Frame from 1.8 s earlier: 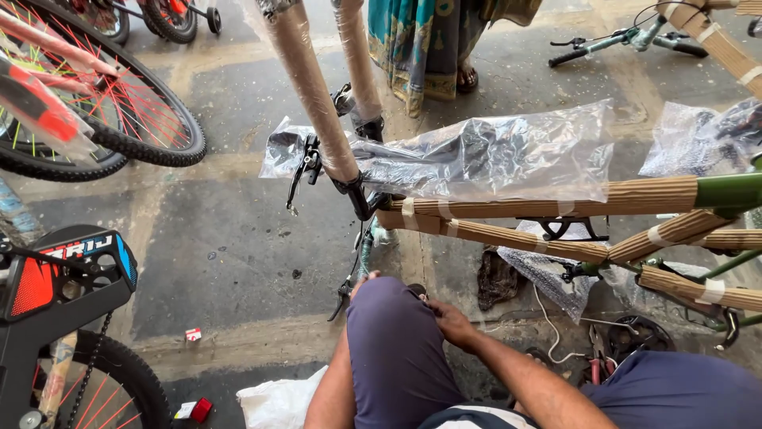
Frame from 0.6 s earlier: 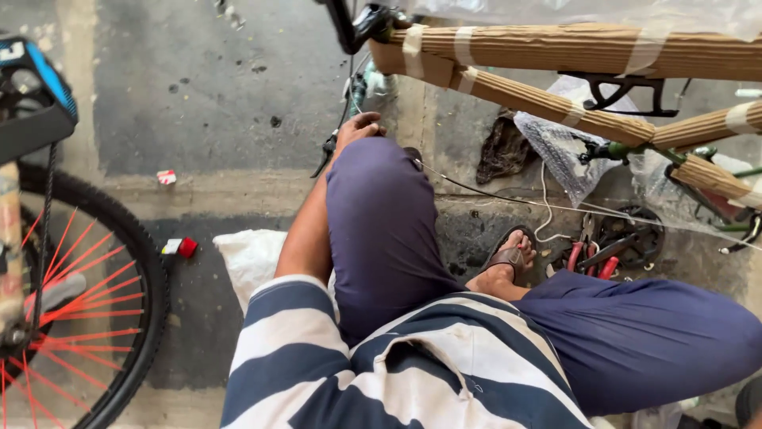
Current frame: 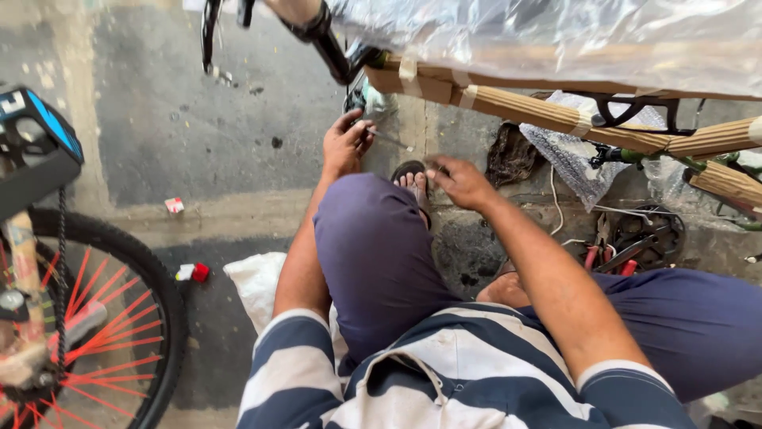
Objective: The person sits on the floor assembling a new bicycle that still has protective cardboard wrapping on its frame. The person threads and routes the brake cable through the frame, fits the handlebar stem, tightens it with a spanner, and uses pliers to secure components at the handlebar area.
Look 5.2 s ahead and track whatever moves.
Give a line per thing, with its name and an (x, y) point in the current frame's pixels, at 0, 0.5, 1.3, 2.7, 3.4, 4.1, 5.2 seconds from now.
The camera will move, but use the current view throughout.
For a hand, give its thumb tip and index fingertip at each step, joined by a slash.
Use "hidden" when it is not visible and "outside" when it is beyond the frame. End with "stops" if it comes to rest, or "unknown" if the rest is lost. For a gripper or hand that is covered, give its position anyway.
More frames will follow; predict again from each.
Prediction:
green bicycle frame wrapped in cardboard: (637, 74) (637, 74) (650, 50) (664, 61) (664, 73) stops
thin black brake cable: (399, 148) (409, 151) (433, 173) (476, 242) stops
left hand: (362, 118)/(359, 107) (366, 114)/(356, 91) (446, 97)/(453, 82) (463, 82)/(443, 60) (443, 69)/(449, 43) (445, 70)/(451, 44) (437, 73)/(440, 53)
right hand: (432, 171)/(432, 154) (466, 167)/(463, 156) (461, 176)/(453, 172) (473, 148)/(472, 135) (463, 120)/(461, 85) (459, 111)/(473, 78) (450, 99)/(465, 78)

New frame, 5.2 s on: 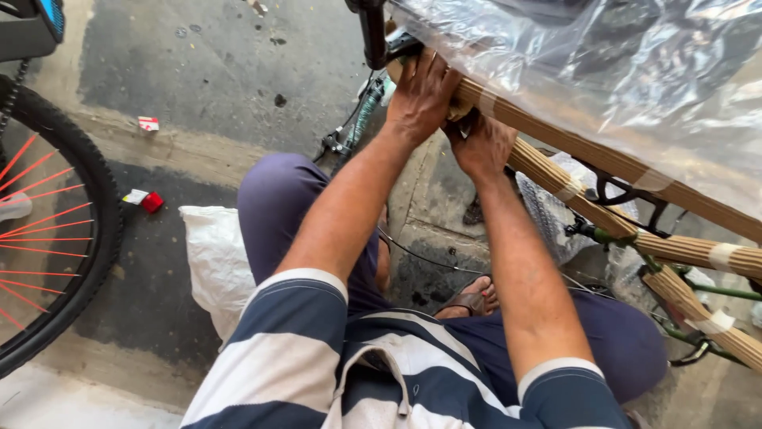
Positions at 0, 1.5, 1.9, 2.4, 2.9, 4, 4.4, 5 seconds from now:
green bicycle frame wrapped in cardboard: (631, 170) (636, 162) (633, 162) (633, 163) (587, 148) (633, 150) stops
thin black brake cable: (429, 260) (429, 260) (429, 260) (429, 260) (387, 238) (373, 126) (353, 101) (330, 126)
torn piece of corrugated cardboard: hidden hidden (429, 143) (449, 214) (473, 216) stops
left hand: (444, 90)/(453, 73) (454, 90)/(458, 62) (454, 86)/(459, 61) (455, 94)/(461, 61) (427, 117)/(403, 94) (373, 104)/(376, 99) (376, 103)/(373, 90) (363, 122)/(358, 114)
right hand: (447, 119)/(467, 106) (452, 93)/(455, 106) (432, 176)/(435, 172) (454, 219)/(461, 208) (388, 251)/(389, 234) (439, 172)/(436, 163) (430, 179)/(426, 172) (441, 210)/(437, 196)

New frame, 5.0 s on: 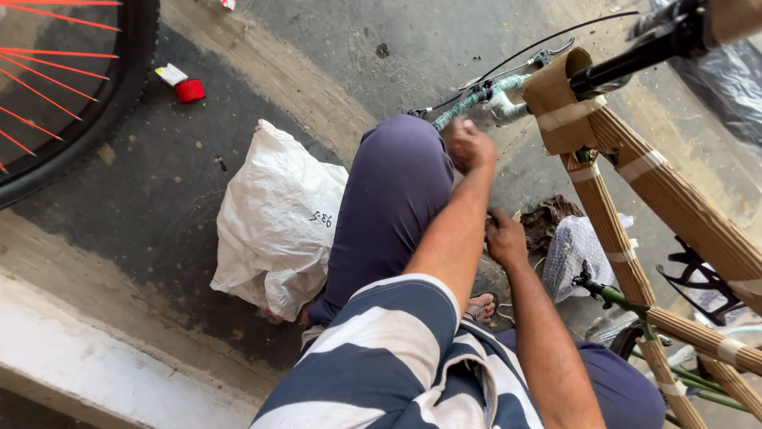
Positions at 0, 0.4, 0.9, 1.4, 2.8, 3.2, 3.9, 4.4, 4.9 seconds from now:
green bicycle frame wrapped in cardboard: (702, 232) (702, 232) (702, 232) (714, 266) (687, 267) (682, 266) (674, 265) stops
thin black brake cable: (467, 107) (497, 85) (535, 153) (529, 133) (564, 152) (557, 144) (564, 138) (557, 134) (555, 135)
left hand: (470, 114)/(465, 103) (500, 107)/(499, 99) (533, 122)/(533, 121) (545, 148)/(539, 138) (549, 153)/(537, 150) (544, 140)/(522, 140) (544, 136)/(529, 127) (547, 136)/(524, 111) (540, 132)/(534, 118)
right hand: (490, 220)/(488, 206) (488, 221)/(493, 212) (557, 225)/(554, 226) (572, 185)/(569, 174) (573, 185)/(568, 177) (565, 179)/(560, 170) (564, 179)/(560, 169) (565, 184)/(560, 177) (569, 188)/(565, 179)

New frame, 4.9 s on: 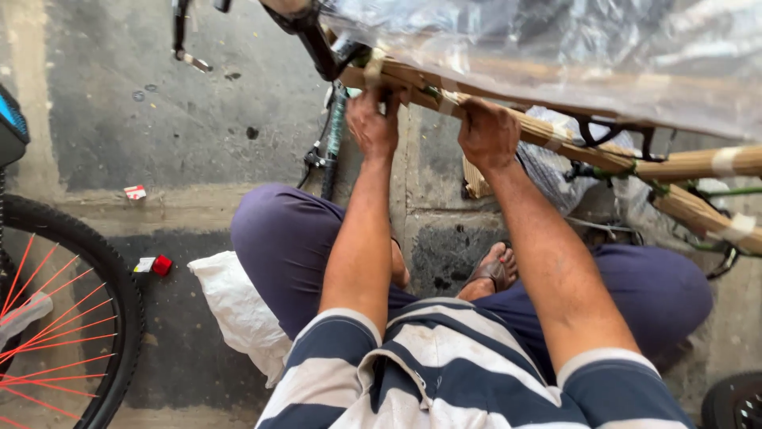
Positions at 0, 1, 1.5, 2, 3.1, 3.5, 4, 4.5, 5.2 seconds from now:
green bicycle frame wrapped in cardboard: (619, 105) (582, 64) (567, 64) (549, 69) (564, 87) (572, 90) (563, 90) (561, 88) (575, 91)
thin black brake cable: (387, 95) (531, 157) (531, 189) hidden (521, 156) stops
left hand: (396, 91)/(381, 84) (492, 120)/(502, 111) (570, 136)/(571, 123) (557, 131)/(561, 121) (566, 141)/(564, 133) (571, 149)/(572, 137) (560, 131)/(556, 130) (547, 139)/(559, 122) (544, 148)/(558, 127)
right hand: (466, 111)/(459, 105) (518, 165)/(521, 146) (511, 189)/(505, 175) (560, 157)/(577, 140) (568, 159)/(581, 153) (554, 167)/(584, 146) (571, 155)/(590, 144) (576, 154)/(595, 146) (635, 149)/(622, 154)

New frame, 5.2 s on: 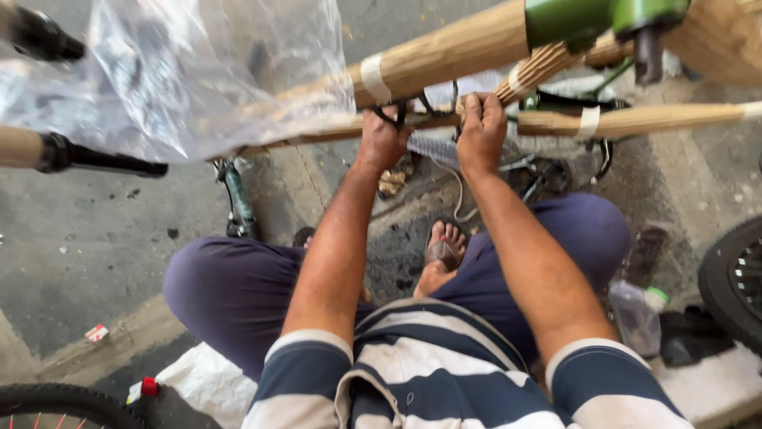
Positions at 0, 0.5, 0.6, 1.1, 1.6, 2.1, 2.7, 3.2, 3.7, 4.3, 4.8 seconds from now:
green bicycle frame wrapped in cardboard: (405, 69) (396, 71) (397, 72) (394, 53) (394, 53) (394, 53) (394, 53) (394, 53) (394, 53) (399, 71) (398, 76)
thin black brake cable: (347, 160) (347, 160) (347, 160) (347, 160) (347, 160) (347, 160) (353, 170) (358, 138) (388, 133) (427, 115) (437, 116)
small scrap of cardboard and tape: hidden (449, 133) (445, 138) (411, 152) (407, 164) (200, 325) hidden hidden hidden hidden hidden
left hand: (412, 128)/(411, 105) (424, 114)/(416, 106) (424, 114)/(416, 105) (414, 160)/(410, 149) (406, 165)/(399, 156) (224, 338)/(214, 313) (262, 405)/(255, 407) (314, 198)/(317, 174) (367, 128)/(371, 125) (396, 123)/(403, 111) (412, 121)/(422, 113)
right hand: (473, 95)/(469, 103) (438, 134)/(447, 112) (439, 136)/(447, 107) (421, 155)/(415, 142) (409, 168)/(402, 155) (390, 214)/(379, 198) (349, 181)/(352, 147) (363, 147)/(358, 127) (406, 141)/(405, 131) (450, 123)/(452, 118) (462, 116)/(449, 106)

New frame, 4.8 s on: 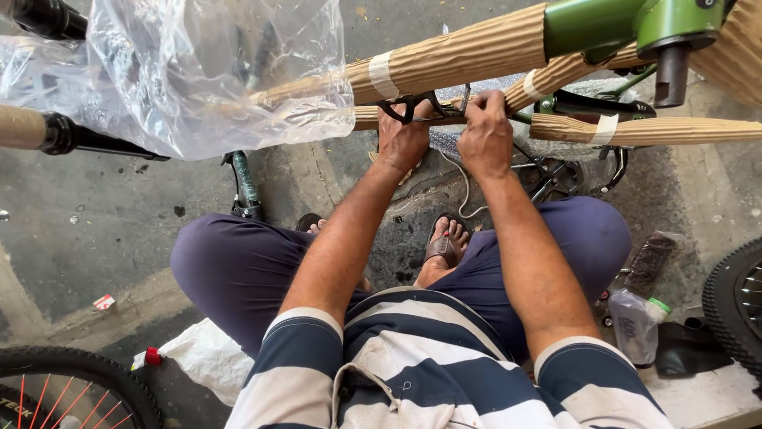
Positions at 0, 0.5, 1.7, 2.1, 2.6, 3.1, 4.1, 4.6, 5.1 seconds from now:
green bicycle frame wrapped in cardboard: (411, 69) (412, 64) (419, 61) (413, 42) (404, 44) (372, 45) (322, 60) (291, 52) (284, 16)
thin black brake cable: (446, 113) (537, 129) (505, 134) (506, 152) (460, 151) (468, 179) (546, 163) (526, 163) (457, 205)
left hand: (422, 115)/(432, 107) (428, 110)/(432, 107) (462, 109)/(458, 101) (457, 102)/(455, 93) (515, 164)/(534, 138) (480, 23)/(486, 33) (509, 53)/(520, 50) (477, 26)/(479, 20) (421, 184)/(424, 165)
right hand: (474, 113)/(461, 102) (471, 97)/(457, 95) (523, 168)/(528, 163) (578, 199)/(578, 193) (511, 223)/(516, 219) (467, 220)/(465, 203) (503, 147)/(508, 135) (507, 133)/(502, 132) (477, 191)/(477, 189)

